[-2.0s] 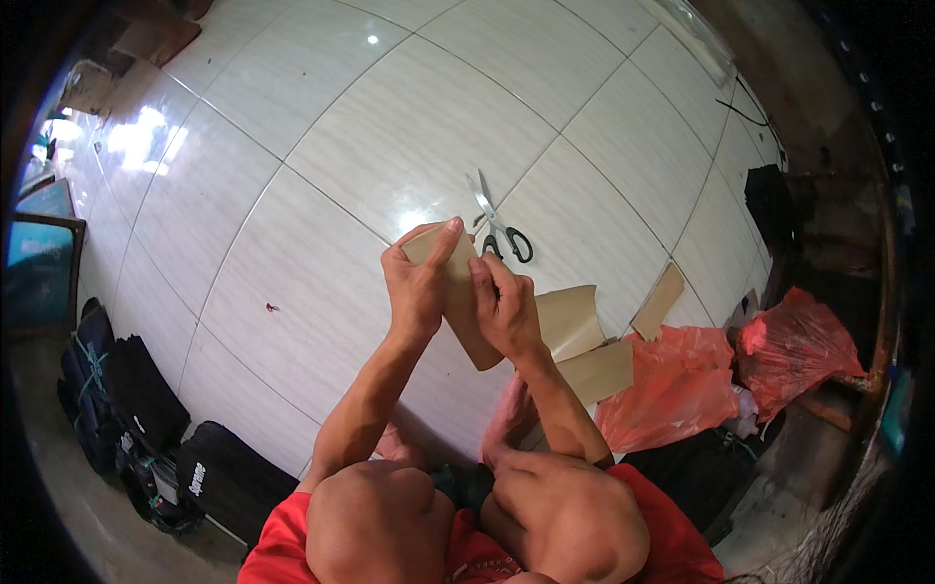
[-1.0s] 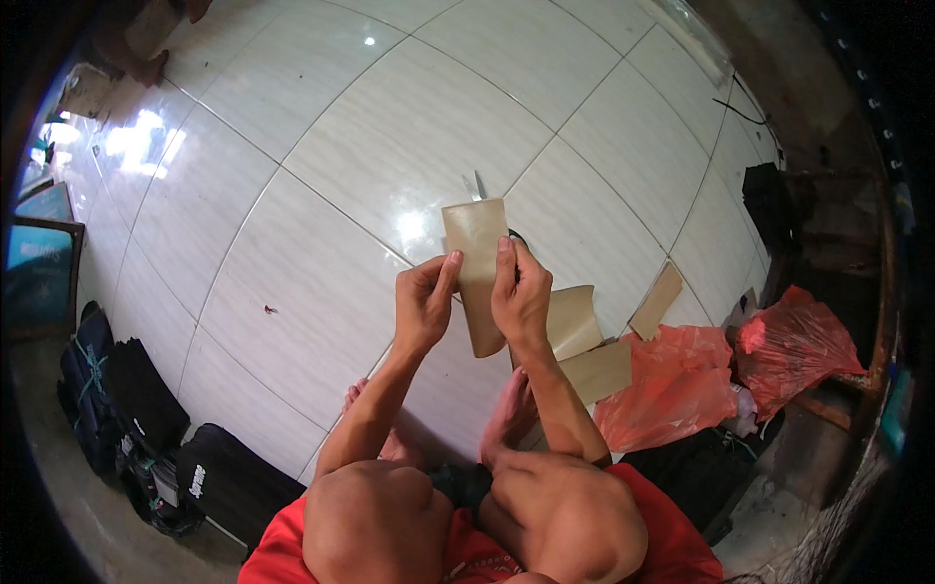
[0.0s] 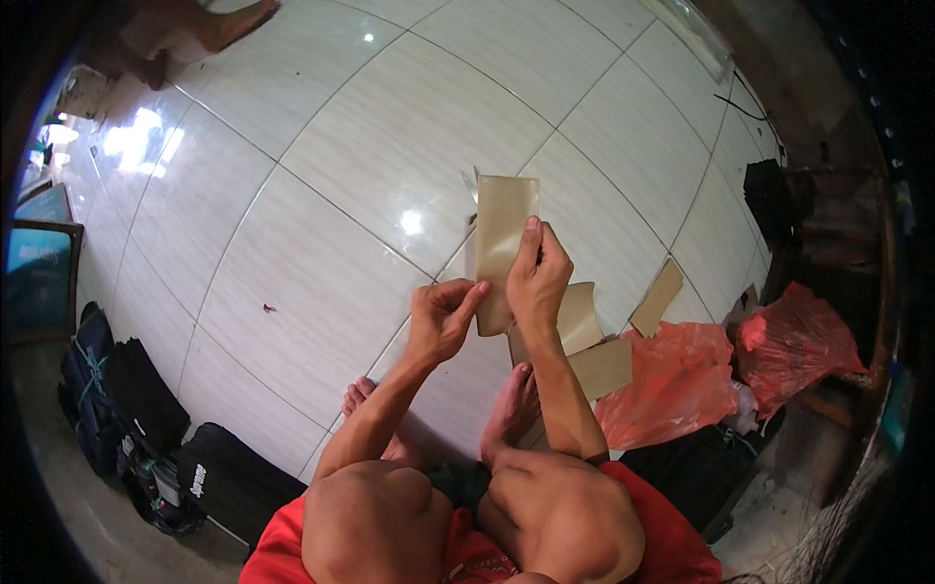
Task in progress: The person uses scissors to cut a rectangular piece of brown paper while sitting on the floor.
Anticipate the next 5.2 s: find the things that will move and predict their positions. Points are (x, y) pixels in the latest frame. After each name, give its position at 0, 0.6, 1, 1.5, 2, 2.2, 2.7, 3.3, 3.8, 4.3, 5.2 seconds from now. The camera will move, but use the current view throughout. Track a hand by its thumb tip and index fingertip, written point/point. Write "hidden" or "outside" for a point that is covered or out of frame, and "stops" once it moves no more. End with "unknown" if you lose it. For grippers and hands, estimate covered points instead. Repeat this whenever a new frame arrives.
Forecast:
folded brown paper strip: (503, 253) (511, 249) (482, 249) (485, 262) (491, 304) (495, 309) (477, 348) (525, 311) (544, 295) (535, 310) (439, 374)
left hand: (487, 286)/(483, 296) (498, 303)/(498, 309) (465, 298)/(465, 312) (469, 282)/(462, 293) (490, 272)/(485, 253) (487, 268)/(483, 261) (494, 290)/(490, 284) (487, 338)/(473, 346) (422, 304)/(432, 309) (459, 334)/(458, 326) (407, 361)/(415, 352)
right hand: (534, 220)/(524, 246) (539, 218)/(529, 239) (493, 234)/(491, 270) (483, 283)/(477, 290) (499, 275)/(492, 270) (495, 280)/(490, 270) (504, 267)/(506, 275) (539, 228)/(537, 236) (600, 212)/(597, 222) (608, 251)/(604, 259) (451, 363)/(454, 352)

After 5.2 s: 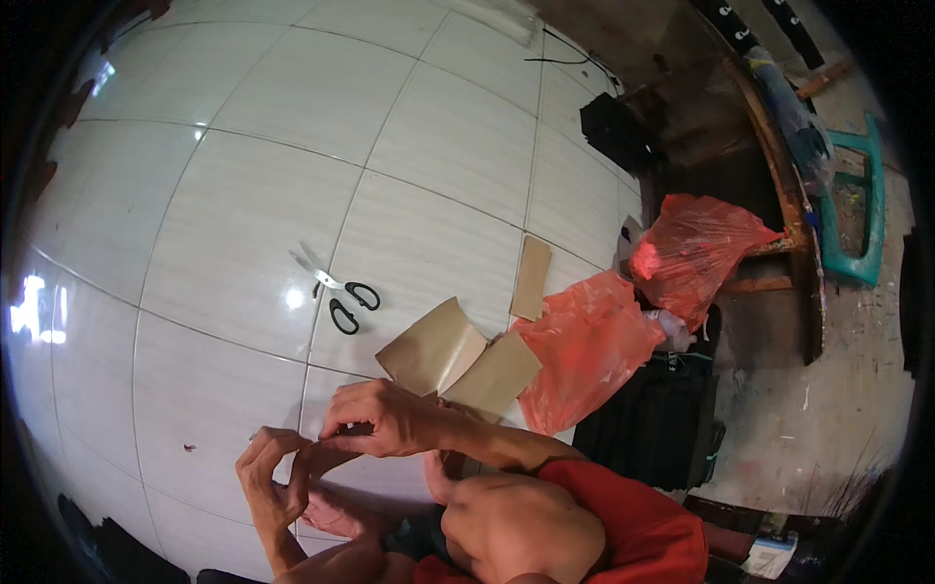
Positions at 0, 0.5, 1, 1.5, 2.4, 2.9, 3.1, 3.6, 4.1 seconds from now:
folded brown paper strip: (330, 456) (315, 453) (266, 378) (256, 384) (230, 398) (219, 396) (231, 389) (236, 379) (238, 375)
black-handled scissors: (329, 282) (329, 282) (329, 282) (329, 285) (320, 449) (315, 447) (316, 443) (316, 434) (321, 427)
left hand: (300, 454)/(301, 445) (239, 436)/(237, 434) (248, 368)/(286, 372) (221, 370)/(256, 384) (193, 387)/(225, 394) (188, 397)/(220, 395) (199, 390)/(227, 384) (207, 387)/(238, 370) (206, 386)/(235, 367)
right hand: (334, 442)/(332, 431) (365, 443)/(353, 433) (317, 416)/(310, 398) (350, 312)/(362, 283) (389, 480)/(359, 469) (371, 489)/(349, 468) (367, 484)/(347, 462) (369, 488)/(344, 452) (372, 480)/(345, 449)

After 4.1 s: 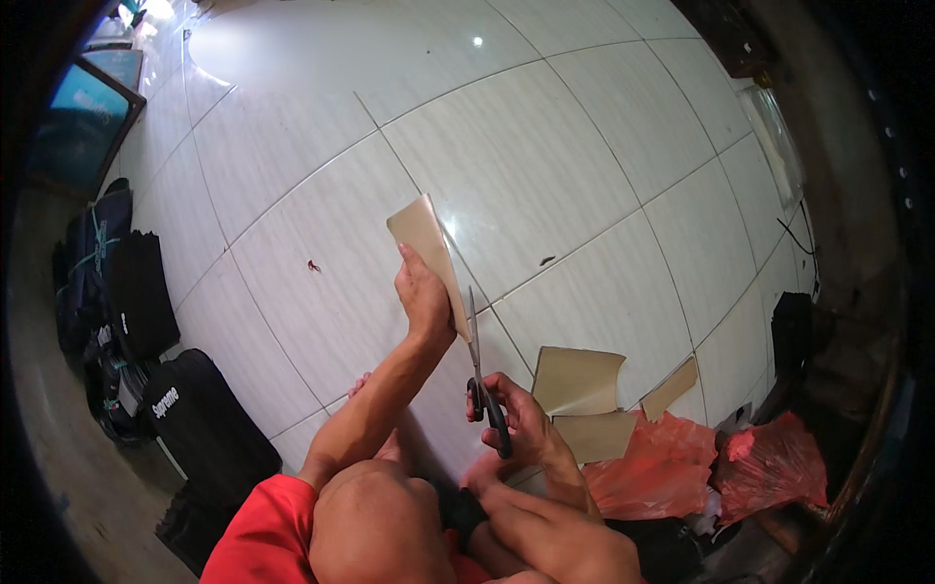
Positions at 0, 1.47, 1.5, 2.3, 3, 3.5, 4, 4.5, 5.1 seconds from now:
folded brown paper strip: (435, 263) (436, 268) (435, 269) (444, 275) (451, 283) (471, 297) (477, 302) (476, 306) (474, 296)
black-handled scissors: (476, 365) (474, 374) (473, 375) (481, 381) (482, 380) (494, 381) (498, 379) (497, 375) (492, 368)
left hand: (399, 244)/(436, 254) (403, 248)/(438, 262) (401, 248)/(437, 262) (414, 244)/(445, 265) (422, 247)/(451, 275) (439, 255)/(467, 281) (446, 261)/(477, 284) (440, 267)/(483, 293) (469, 253)/(475, 284)
right hand: (469, 437)/(471, 396) (474, 433)/(473, 404) (473, 433)/(472, 404) (473, 436)/(476, 409) (484, 438)/(478, 408) (496, 432)/(481, 407) (510, 433)/(482, 404) (512, 434)/(487, 403) (483, 410)/(510, 387)

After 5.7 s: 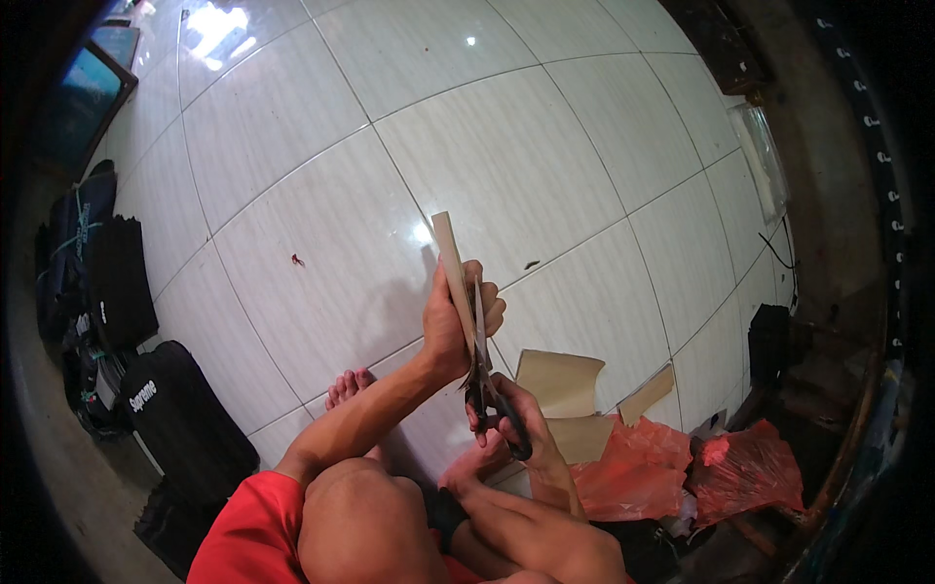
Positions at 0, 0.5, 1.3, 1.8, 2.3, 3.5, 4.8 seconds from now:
folded brown paper strip: (460, 296) (464, 300) (465, 300) (469, 303) (483, 313) (493, 321) (489, 319)
black-handled scissors: (482, 365) (483, 365) (485, 361) (487, 358) (496, 358) (505, 351) (488, 346)
left hand: (452, 253)/(468, 288) (464, 265)/(470, 301) (446, 260)/(471, 299) (463, 270)/(477, 305) (467, 268)/(486, 306) (471, 284)/(501, 314) (493, 303)/(489, 339)
right hand: (502, 421)/(475, 398) (490, 421)/(478, 406) (492, 411)/(483, 401) (484, 414)/(486, 404) (496, 410)/(495, 400) (507, 406)/(497, 392) (470, 402)/(494, 383)

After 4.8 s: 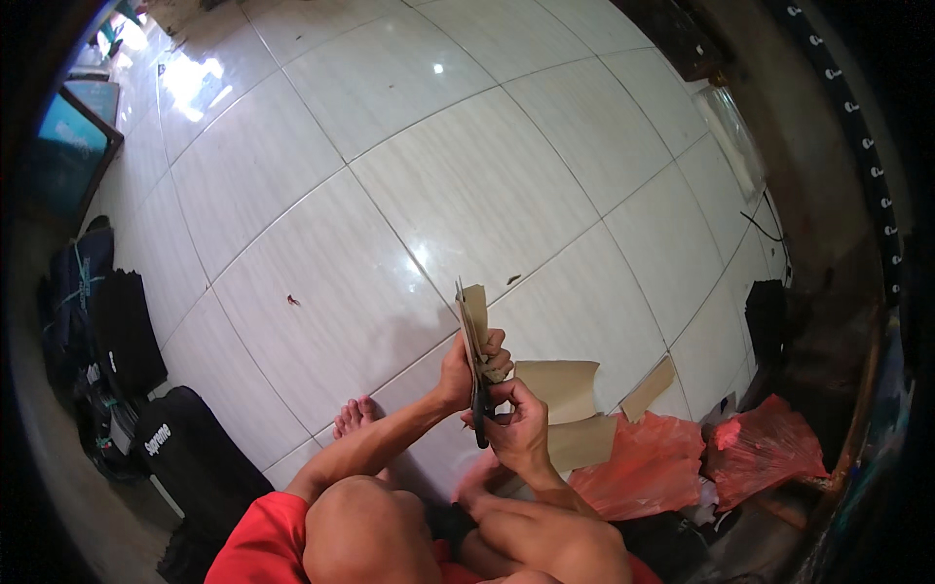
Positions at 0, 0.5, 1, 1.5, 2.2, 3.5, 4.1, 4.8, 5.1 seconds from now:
folded brown paper strip: (476, 336) (480, 341) (460, 353) (456, 363) (509, 366) (647, 391) stops
black-handled scissors: (475, 361) (482, 355) (555, 324) (535, 288) stops
wide curled brown paper sheet: (560, 388) (560, 388) (560, 388) (560, 388) (560, 388) (560, 388) (571, 400) (536, 382) (507, 340)
left hand: (474, 320)/(476, 354) (478, 326)/(482, 358) (477, 324)/(477, 350) (482, 338)/(479, 366) (506, 361)/(498, 380) (481, 365)/(478, 354) (519, 392)/(523, 359) (498, 348)/(514, 345) (477, 330)/(495, 296)
right hand: (463, 414)/(484, 394) (466, 407)/(486, 394) (538, 342)/(548, 340) (505, 311)/(513, 297) (556, 324)/(558, 334) (596, 391)/(620, 385) (601, 395)/(603, 390) (562, 398)/(559, 382) (525, 381)/(526, 359)

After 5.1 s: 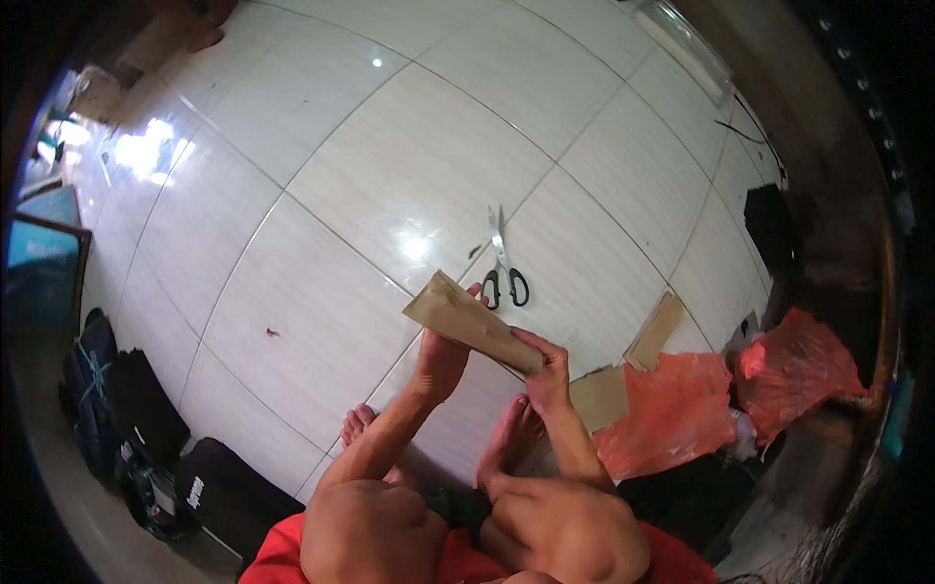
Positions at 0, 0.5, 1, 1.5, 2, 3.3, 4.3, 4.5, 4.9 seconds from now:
wide curled brown paper sheet: (472, 323) (451, 343) (469, 367) (492, 333) (498, 312) (490, 331) (465, 367) (468, 323) (451, 271)
left hand: (436, 321)/(454, 278) (461, 325)/(467, 289) (480, 349)/(498, 341) (478, 376)/(488, 365) (455, 350)/(464, 334) (445, 359)/(459, 346) (464, 364)/(470, 323) (456, 329)/(460, 320) (433, 266)/(441, 245)
right hand: (514, 355)/(510, 333) (506, 372)/(508, 336) (467, 317)/(475, 311) (511, 278)/(516, 282) (534, 280)/(532, 268) (520, 314)/(528, 279) (487, 344)/(480, 330) (496, 330)/(491, 279) (467, 251)/(453, 239)

